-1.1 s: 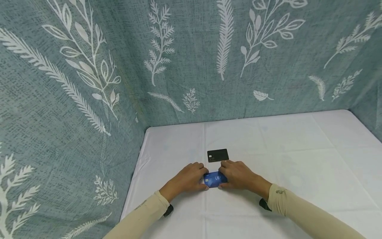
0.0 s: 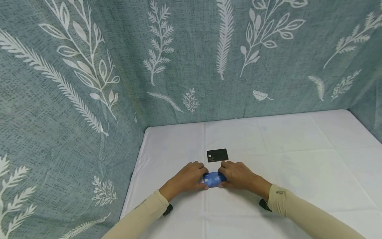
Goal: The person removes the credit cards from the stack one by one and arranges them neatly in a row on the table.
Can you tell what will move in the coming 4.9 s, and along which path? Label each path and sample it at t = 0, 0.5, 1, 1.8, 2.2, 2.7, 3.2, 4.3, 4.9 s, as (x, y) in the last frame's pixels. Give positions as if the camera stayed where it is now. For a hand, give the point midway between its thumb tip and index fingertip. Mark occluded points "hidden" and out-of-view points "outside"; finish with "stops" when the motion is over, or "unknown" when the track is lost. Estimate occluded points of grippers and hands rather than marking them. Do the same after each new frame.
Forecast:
left hand: (200, 178) (200, 178) (201, 178) (201, 178) (201, 178) (202, 178) (202, 178) (202, 168) (200, 161)
right hand: (211, 177) (211, 176) (211, 176) (211, 176) (212, 176) (212, 177) (212, 177) (215, 165) (215, 158)

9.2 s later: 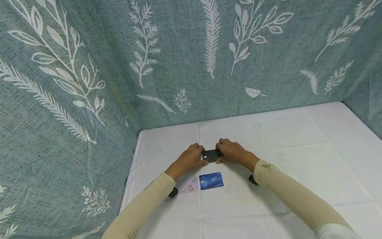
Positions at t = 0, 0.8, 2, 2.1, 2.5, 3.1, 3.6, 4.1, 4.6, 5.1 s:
glossy black credit card: (212, 155) (213, 155) (212, 156) (212, 156) (213, 156) (215, 158) (216, 159) (217, 160) (219, 162) (220, 163)
left hand: (198, 156) (199, 155) (198, 156) (198, 156) (200, 157) (201, 158) (202, 159) (203, 161) (205, 162) (206, 164)
right hand: (208, 155) (209, 155) (208, 155) (208, 155) (209, 156) (211, 157) (212, 158) (214, 159) (215, 160) (216, 162)

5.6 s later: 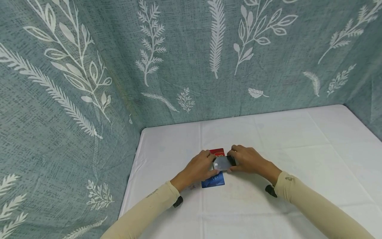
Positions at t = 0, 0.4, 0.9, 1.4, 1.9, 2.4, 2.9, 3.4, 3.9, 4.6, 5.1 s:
glossy black credit card: (223, 163) (225, 165) (227, 167) (230, 169) (231, 169) (232, 170) (232, 172) stops
left hand: (209, 163) (210, 165) (211, 167) (213, 169) (215, 169) (215, 171) stops
right hand: (220, 162) (221, 164) (222, 165) (225, 167) (226, 167) (227, 169) (227, 170) stops

